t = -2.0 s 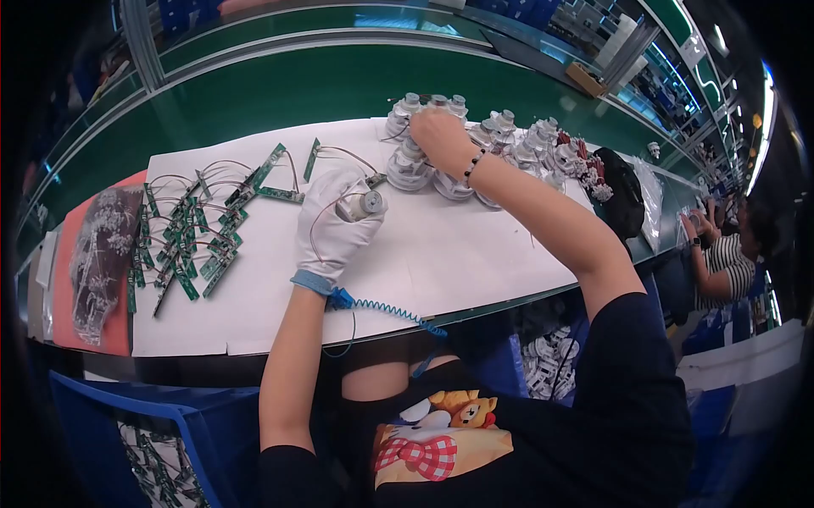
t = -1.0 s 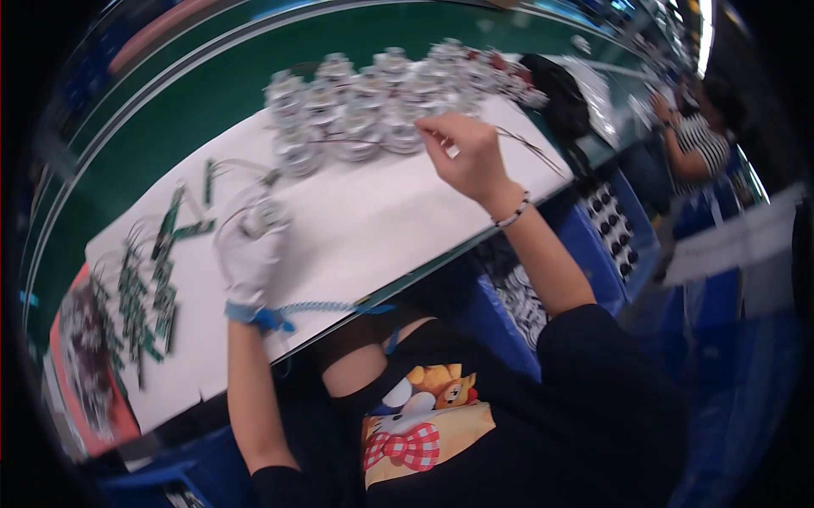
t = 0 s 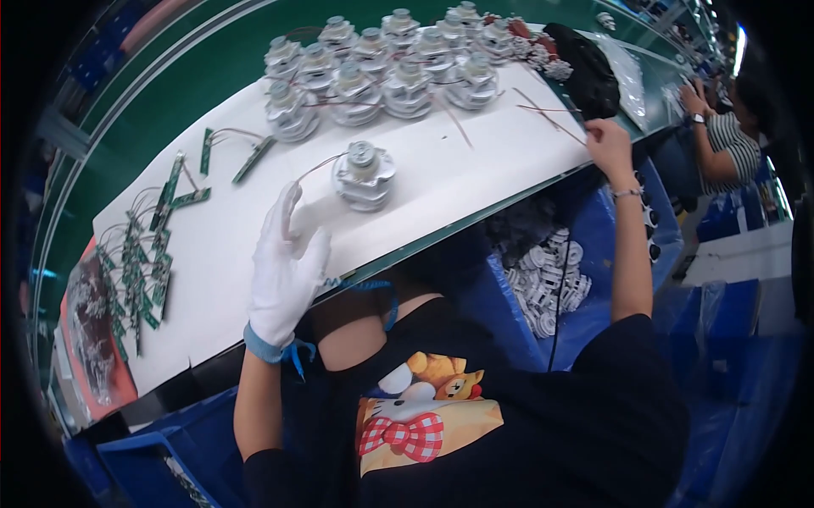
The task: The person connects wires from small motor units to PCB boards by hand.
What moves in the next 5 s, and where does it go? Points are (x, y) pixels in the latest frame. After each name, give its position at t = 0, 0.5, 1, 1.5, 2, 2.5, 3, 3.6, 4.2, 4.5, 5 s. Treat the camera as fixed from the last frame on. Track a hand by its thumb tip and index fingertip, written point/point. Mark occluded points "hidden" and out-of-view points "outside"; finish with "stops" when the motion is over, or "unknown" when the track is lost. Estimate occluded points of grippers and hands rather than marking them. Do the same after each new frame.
white motor unit: (364, 178) (364, 178) (364, 178) (364, 178) (378, 175) (346, 172) (371, 185) (374, 183) (372, 177) (368, 181) (370, 195)
red and black connector wire: (553, 121) (520, 121) (443, 201) (427, 194) (414, 189) (403, 185) (393, 200) (394, 197) (394, 189) (395, 195) (416, 236)
left hand: (324, 229)/(294, 190) (205, 265)/(181, 231) (384, 231)/(372, 197) (362, 280)/(358, 264) (368, 136)/(355, 161) (328, 176)/(323, 131) (366, 206)/(337, 146) (390, 206)/(364, 162) (384, 212)/(362, 157) (371, 209)/(344, 152) (255, 168)/(242, 159)
right hand: (593, 133)/(588, 125) (547, 120)/(551, 120) (478, 211)/(477, 205) (381, 277)/(377, 280) (367, 223)/(363, 229) (416, 190)/(406, 185) (397, 206)/(395, 208) (394, 201)/(394, 201) (393, 195)/(390, 198) (402, 198)/(395, 196) (433, 250)/(421, 248)

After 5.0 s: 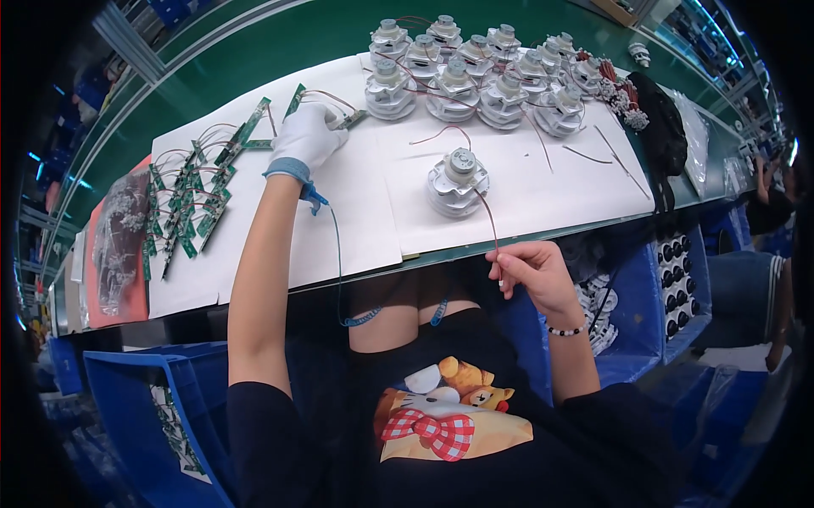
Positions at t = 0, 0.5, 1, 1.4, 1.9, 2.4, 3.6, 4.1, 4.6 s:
wired pair of green circuit boards: (323, 107) (347, 154) (350, 164) (384, 218) (391, 226) (393, 226) (408, 247) (389, 249) (383, 237)
red and black connector wire: (493, 235) (474, 237) (458, 236) (472, 221) (471, 221) (474, 222) (487, 224) (470, 233) (464, 225)
left hand: (343, 133)/(330, 121) (360, 195)/(345, 185) (351, 200)/(340, 192) (416, 246)/(401, 230) (420, 256)/(418, 252) (418, 253)/(419, 248) (431, 266)/(431, 260) (412, 268)/(411, 265) (409, 257)/(409, 252)
right hand: (500, 255)/(487, 250) (460, 274)/(457, 273) (435, 265)/(431, 270) (443, 241)/(447, 239) (448, 240)/(456, 238) (452, 241)/(460, 241) (459, 252)/(444, 246) (493, 138)/(489, 158) (477, 81)/(463, 78)

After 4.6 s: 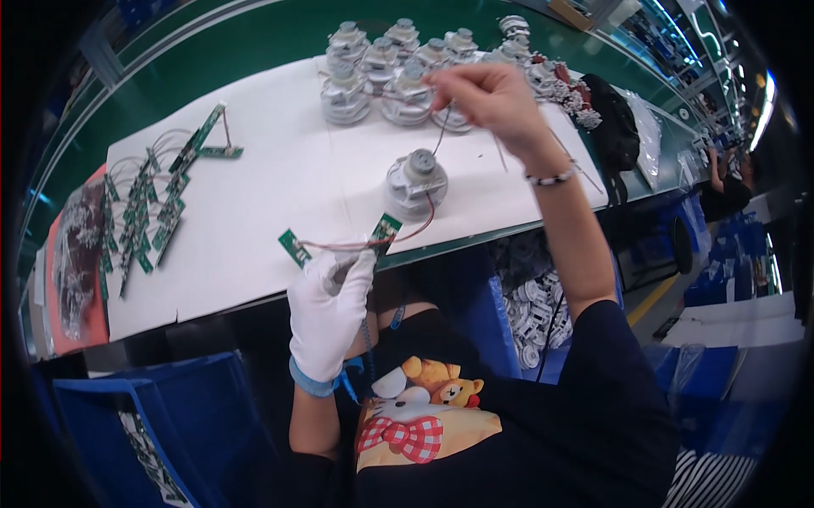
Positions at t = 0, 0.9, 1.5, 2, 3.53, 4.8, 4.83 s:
white motor unit: (417, 183) (417, 183) (417, 183) (417, 183) outside (229, 23) (229, 23)
wired pair of green circuit boards: (340, 244) (345, 234) (347, 241) (350, 247) (272, 35) (195, 55) (195, 55)
red and black connector wire: (421, 227) (408, 230) (398, 232) (407, 237) hidden hidden hidden
left hand: (367, 263)/(366, 257) (374, 253)/(374, 243) (379, 252)/(372, 239) (382, 256)/(375, 244) outside (394, 31)/(384, 6) (394, 23)/outside
right hand: (435, 85)/(421, 81) (417, 212)/(418, 208) (407, 212)/(412, 209) (407, 207)/(411, 196) (428, 197)/(445, 203) (439, 204)/(455, 208) (439, 202)/(454, 206)

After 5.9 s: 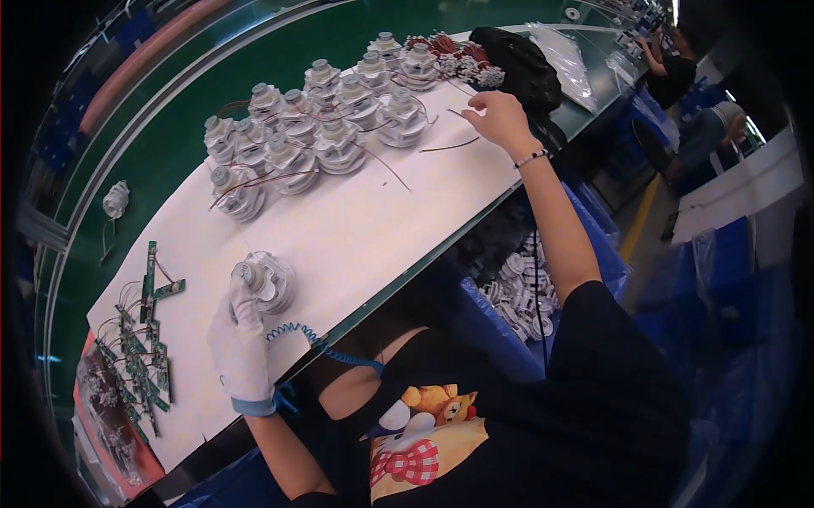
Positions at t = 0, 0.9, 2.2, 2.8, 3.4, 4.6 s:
white motor unit: (263, 282) (260, 288) (260, 288) (260, 288) (347, 269) (343, 273)
red and black connector wire: (460, 116) (451, 111) (355, 260) (369, 218) (369, 284) (369, 274)
left hand: (240, 288)/(245, 288) (205, 344)/(188, 311) (378, 374)/(380, 342) (323, 303)/(283, 275) (360, 286)/(324, 252) (372, 287)/(342, 243)
right hand: (466, 110)/(472, 102) (470, 106)/(467, 105) (368, 262)/(362, 257) (380, 214)/(373, 217) (375, 275)/(373, 282) (382, 269)/(378, 272)

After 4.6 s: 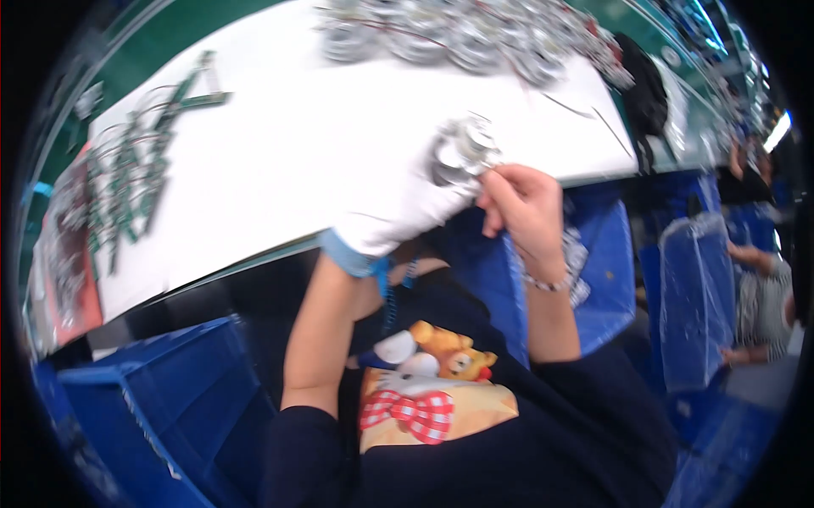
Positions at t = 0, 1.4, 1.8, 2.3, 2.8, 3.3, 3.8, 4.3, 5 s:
wired pair of green circuit boards: (200, 86) (335, 162) (359, 221) (349, 224) (368, 217) (385, 219) (360, 214) (348, 202) (367, 189)
red and black connector wire: (485, 170) (442, 209) (452, 194) (451, 198) (465, 194) (473, 195) (444, 205) (447, 196) (457, 191)
left hand: (484, 183)/(469, 126) (348, 193)/(324, 198) (395, 243)/(381, 241) (395, 241)/(386, 241) (410, 235)/(399, 231) (419, 237)/(409, 229) (371, 233)/(372, 225) (365, 221)/(370, 214) (389, 206)/(393, 199)
right hand: (488, 175)/(477, 178) (414, 251)/(416, 254) (418, 217)/(421, 212) (424, 222)/(432, 216) (440, 216)/(432, 202) (440, 217)/(429, 211) (524, 129)/(510, 145) (435, 54)/(427, 65) (461, 88)/(449, 77)

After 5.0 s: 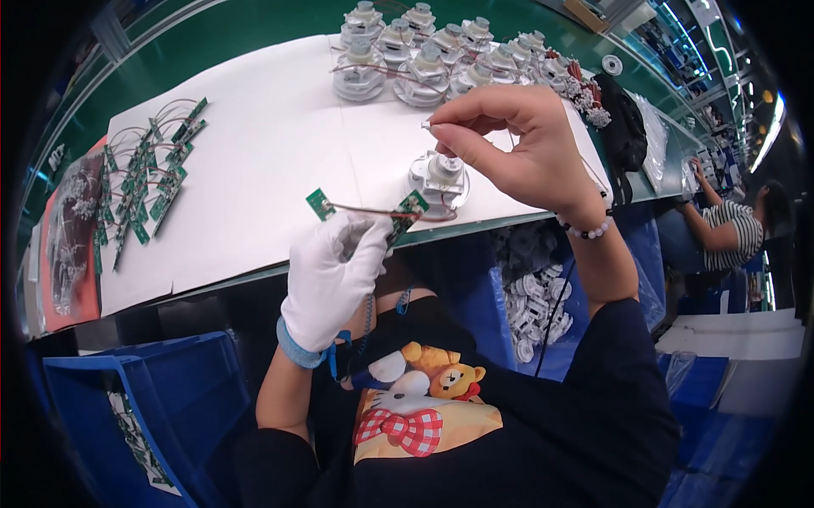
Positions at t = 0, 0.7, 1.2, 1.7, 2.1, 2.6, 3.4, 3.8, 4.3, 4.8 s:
white motor unit: (438, 182) (438, 182) (438, 182) (423, 176) (412, 172) (301, 144) outside (268, 10) outside outside
wired pair of green circuit boards: (365, 211) (359, 215) (355, 225) (301, 177) (391, 128) (348, 132) hidden hidden (240, 15) (240, 15)
white motor unit: (472, 79) (472, 79) (472, 79) (472, 79) (472, 79) (472, 79) (472, 79) (472, 79) (472, 79) (468, 134)
left hand: (380, 229)/(384, 225) (390, 226)/(384, 210) (391, 232)/(388, 210) (317, 204)/(313, 193) (421, 182)/(392, 119) (304, 151)/(312, 112) outside (278, 5)/(258, 11) outside/(216, 14) (170, 112)/(167, 114)
right hand: (442, 129)/(433, 121) (431, 189)/(435, 190) (423, 191)/(426, 173) (381, 183)/(383, 145) (431, 145)/(416, 129) (412, 181)/(397, 125) (378, 231)/(379, 204) (422, 207)/(424, 191) (499, 145)/(498, 153) (478, 159)/(474, 174)

